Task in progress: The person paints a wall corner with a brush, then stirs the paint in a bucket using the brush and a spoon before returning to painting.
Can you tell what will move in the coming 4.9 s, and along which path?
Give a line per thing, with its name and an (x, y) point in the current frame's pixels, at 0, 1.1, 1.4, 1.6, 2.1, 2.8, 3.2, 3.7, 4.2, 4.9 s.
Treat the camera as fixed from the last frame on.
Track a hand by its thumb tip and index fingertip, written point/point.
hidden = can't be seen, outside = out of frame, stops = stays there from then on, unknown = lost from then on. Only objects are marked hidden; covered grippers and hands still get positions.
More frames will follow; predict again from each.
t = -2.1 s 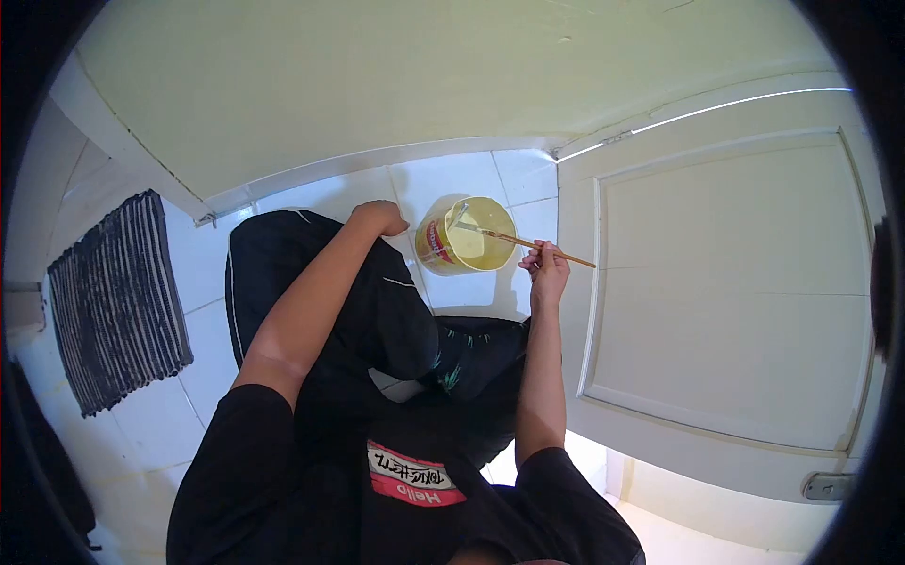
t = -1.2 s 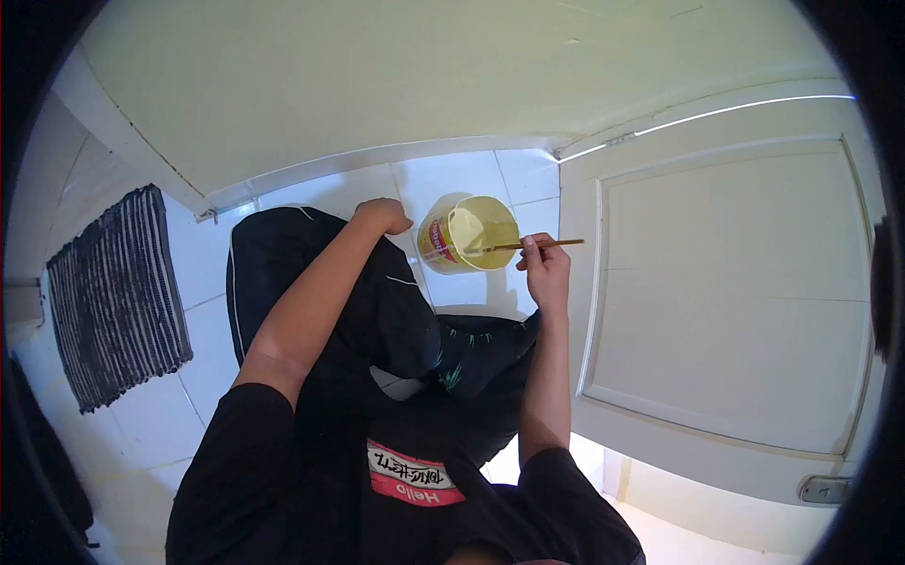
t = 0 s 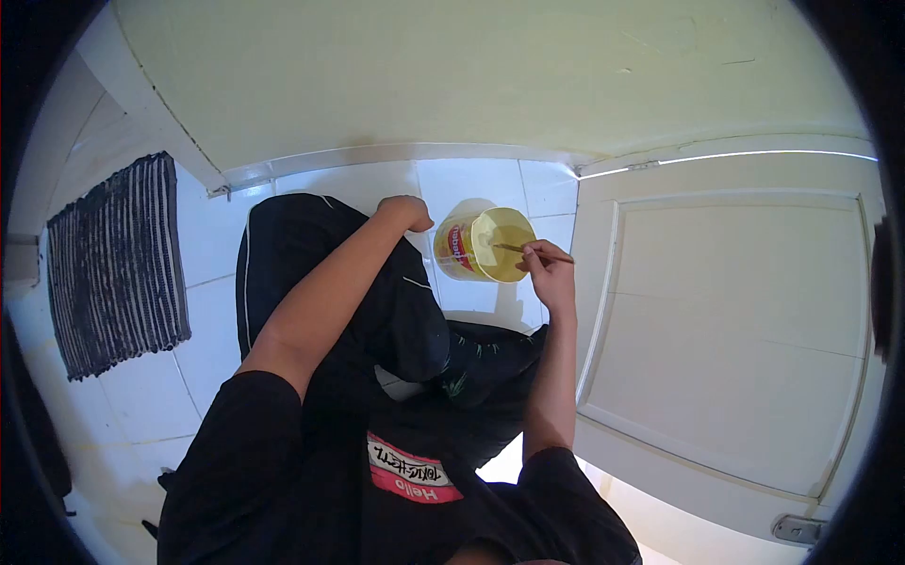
thin wooden-handled paintbrush: (529, 251) (526, 252) (524, 260) (525, 265) (534, 249) (549, 256) (585, 273) (536, 253) (543, 252) (556, 276)
left hand: (427, 226)/(415, 218) (421, 231)/(397, 225) (420, 225)/(390, 226) (419, 225)/(389, 230) (423, 225)/(395, 229) (413, 228)/(400, 231) (409, 235)/(386, 229) (409, 237)/(387, 229) (411, 247)/(392, 235) (505, 189)/(496, 196)
right hand: (528, 250)/(524, 251) (519, 243)/(518, 247) (519, 251)/(517, 256) (519, 257)/(520, 269) (529, 242)/(527, 244) (548, 254)/(537, 261) (592, 262)/(574, 268) (531, 256)/(531, 254) (546, 248)/(542, 249) (585, 254)/(565, 262)

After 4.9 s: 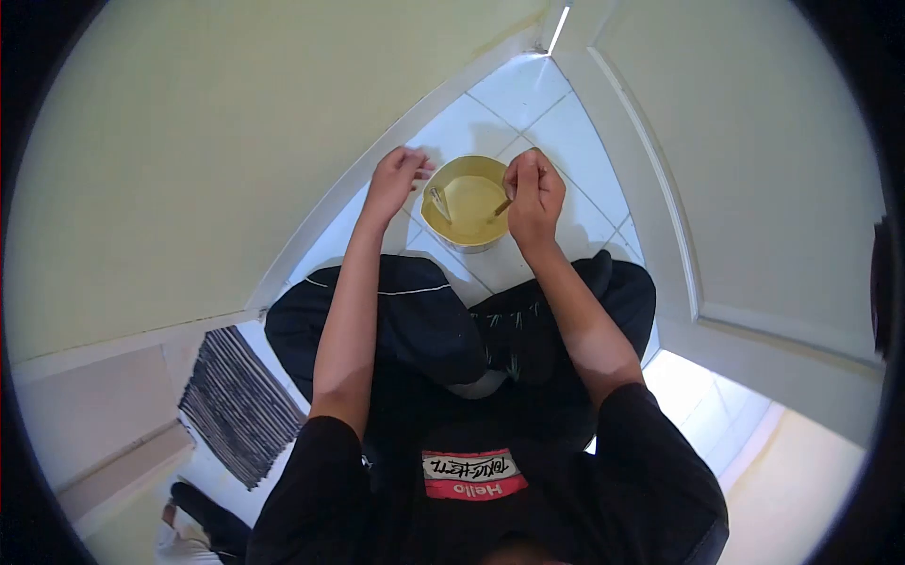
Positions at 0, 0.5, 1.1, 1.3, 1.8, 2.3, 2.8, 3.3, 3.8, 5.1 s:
thin wooden-handled paintbrush: (506, 205) (443, 179) (431, 159) (452, 157) (453, 152) (441, 150) (425, 143) (425, 144) (414, 146) (414, 145)
metal spoon: (441, 205) (441, 205) (441, 205) (441, 205) (441, 205) (439, 206) (436, 208) (457, 212) (480, 184) (466, 215)
left hand: (419, 152)/(425, 162) (420, 136)/(436, 149) (429, 142)/(440, 156) (429, 143)/(438, 156) (422, 142)/(427, 152) (456, 162)/(460, 146) (440, 151)/(442, 137) (439, 151)/(442, 134) (425, 148)/(426, 142) (424, 146)/(422, 146)
right hand: (522, 153)/(510, 180) (456, 130)/(456, 165) (457, 144)/(458, 169) (483, 128)/(472, 159) (455, 128)/(447, 140) (440, 138)/(444, 114) (429, 208)/(438, 201) (445, 207)/(452, 204) (472, 180)/(477, 178) (458, 215)/(455, 213)

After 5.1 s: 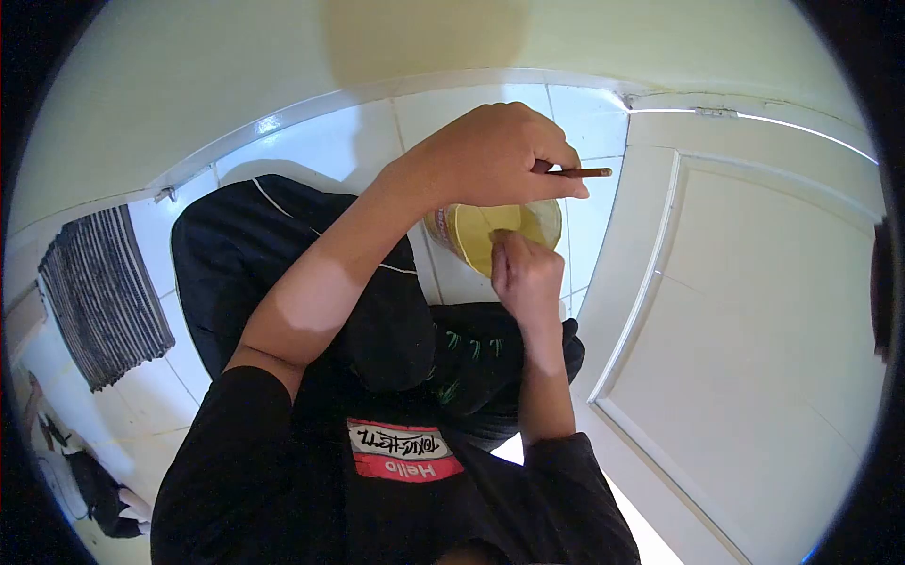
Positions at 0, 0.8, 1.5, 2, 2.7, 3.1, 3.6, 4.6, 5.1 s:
metal spoon: (493, 233) (510, 213) (526, 228) (482, 242) (521, 228) (503, 250) (498, 260) (533, 234) (517, 228)
left hand: (576, 196)/(560, 179) (581, 189)/(559, 177) (580, 182)/(556, 172) (580, 176)/(550, 167) (579, 175)/(553, 169) (580, 177)/(551, 169) (578, 179)/(545, 171) (576, 175)/(551, 168) (575, 174)/(543, 165)
right hand: (501, 242)/(501, 240) (520, 220)/(521, 220) (537, 235)/(541, 234) (495, 252)/(496, 255) (538, 238)/(536, 234) (524, 277)/(524, 274) (516, 281)/(518, 281) (574, 253)/(571, 259) (531, 240)/(532, 237)

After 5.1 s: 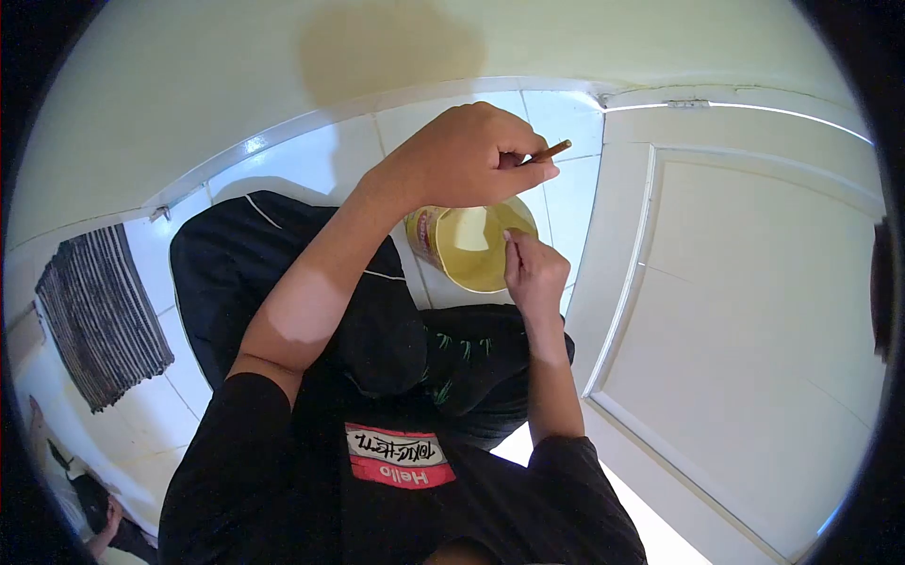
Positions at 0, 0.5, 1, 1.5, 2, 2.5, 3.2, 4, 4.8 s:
thin wooden-handled paintbrush: (526, 161) (527, 159) (522, 157) (507, 164) (508, 159) (510, 165) (507, 162) (501, 161) (498, 169)
metal spoon: (496, 229) (481, 250) (479, 266) (503, 244) (486, 243) (472, 268) (489, 237) (463, 255) (494, 263)
left hand: (545, 173)/(515, 167) (549, 171)/(517, 169) (544, 168)/(524, 164) (542, 162)/(527, 160) (543, 149)/(542, 152) stops
right hand: (511, 240)/(512, 237) (494, 268)/(496, 265) (497, 289)/(494, 287) (522, 254)/(522, 253) (502, 258)/(502, 258) (486, 289)/(484, 287) (514, 254)/(515, 255) (477, 272)/(479, 272) (532, 266)/(534, 268)

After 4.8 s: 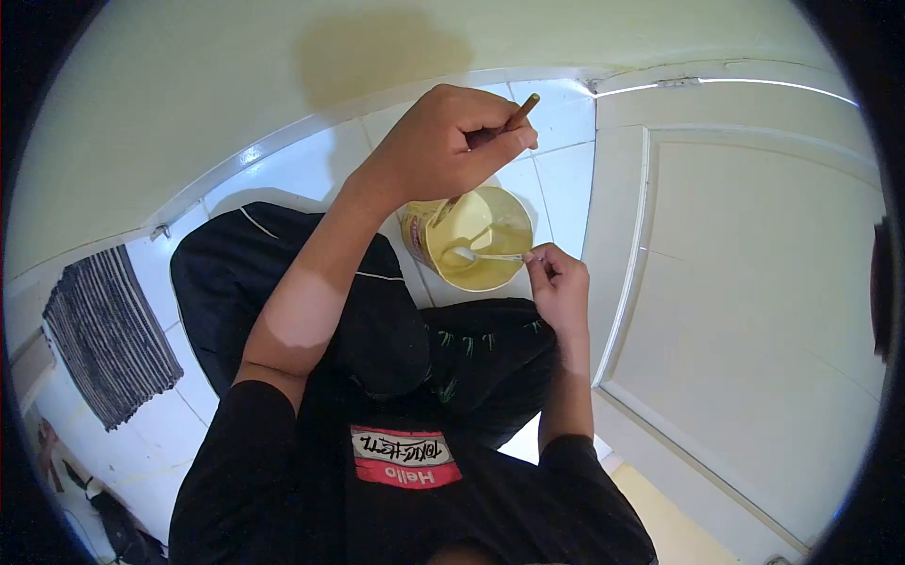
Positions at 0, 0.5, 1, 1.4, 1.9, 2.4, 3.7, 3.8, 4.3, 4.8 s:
thin wooden-handled paintbrush: (481, 162) (482, 177) (503, 212) (518, 270) (530, 285) (534, 290) (505, 286) (509, 292) (501, 283) (499, 282)
metal spoon: (491, 257) (510, 239) (506, 244) (524, 259) (529, 262) (528, 268) (526, 269) (528, 267) (524, 267) (518, 265)
left hand: (524, 138)/(520, 145) (526, 154)/(509, 157) (526, 180)/(507, 179) (521, 254)/(508, 250) (541, 277)/(517, 267) (546, 284)/(524, 274) (514, 281)/(489, 285) (517, 287)/(494, 288) (507, 278)/(487, 279) (505, 276)/(485, 277)
right hand: (529, 258)/(532, 260) (548, 260)/(546, 267) (538, 250)/(537, 256) (546, 256)/(543, 259) (545, 262)/(541, 263) (541, 267)/(538, 268) (541, 265)/(540, 269) (543, 264)/(542, 268) (539, 263)/(537, 265) (534, 262)/(532, 263)

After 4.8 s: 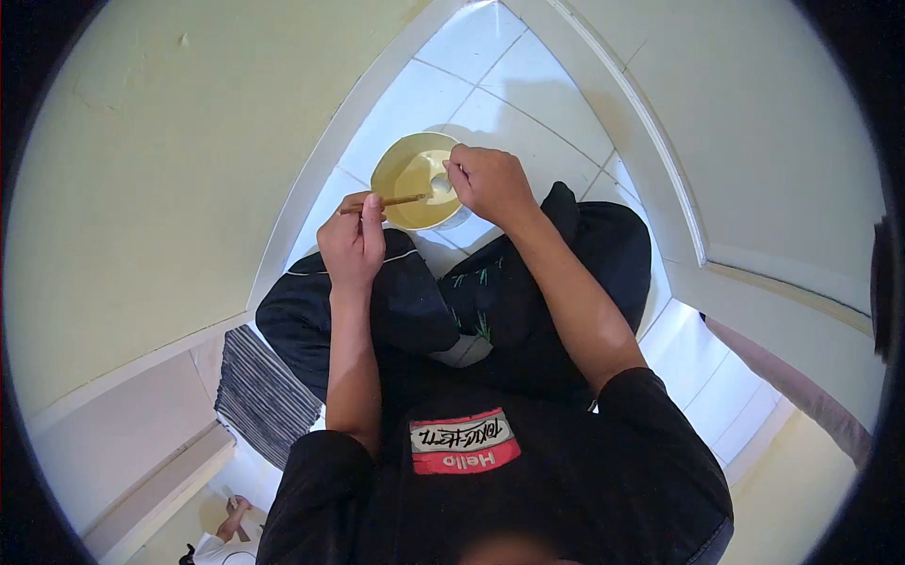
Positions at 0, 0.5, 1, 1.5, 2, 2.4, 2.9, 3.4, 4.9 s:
thin wooden-handled paintbrush: (385, 202) (385, 200) (372, 196) (345, 180) (320, 199) (315, 188) (318, 184) (315, 183) (306, 182)
metal spoon: (441, 178) (443, 174) (443, 170) (438, 181) (436, 176) (424, 191) (421, 210) (424, 176) (412, 173)
left hand: (372, 195)/(376, 206) (374, 193)/(377, 201) (361, 190)/(363, 195) (344, 176)/(343, 185) (327, 184)/(328, 185) (318, 188)/(320, 179) (320, 188)/(321, 178) (318, 187)/(317, 174) (307, 186)/(306, 169)
right hand: (452, 165)/(461, 167) (452, 165)/(461, 168) (450, 166)/(462, 170) (441, 181)/(452, 180) (442, 167)/(457, 170) (430, 192)/(441, 189) (429, 216)/(436, 214) (426, 171)/(438, 168) (434, 180)/(432, 178)

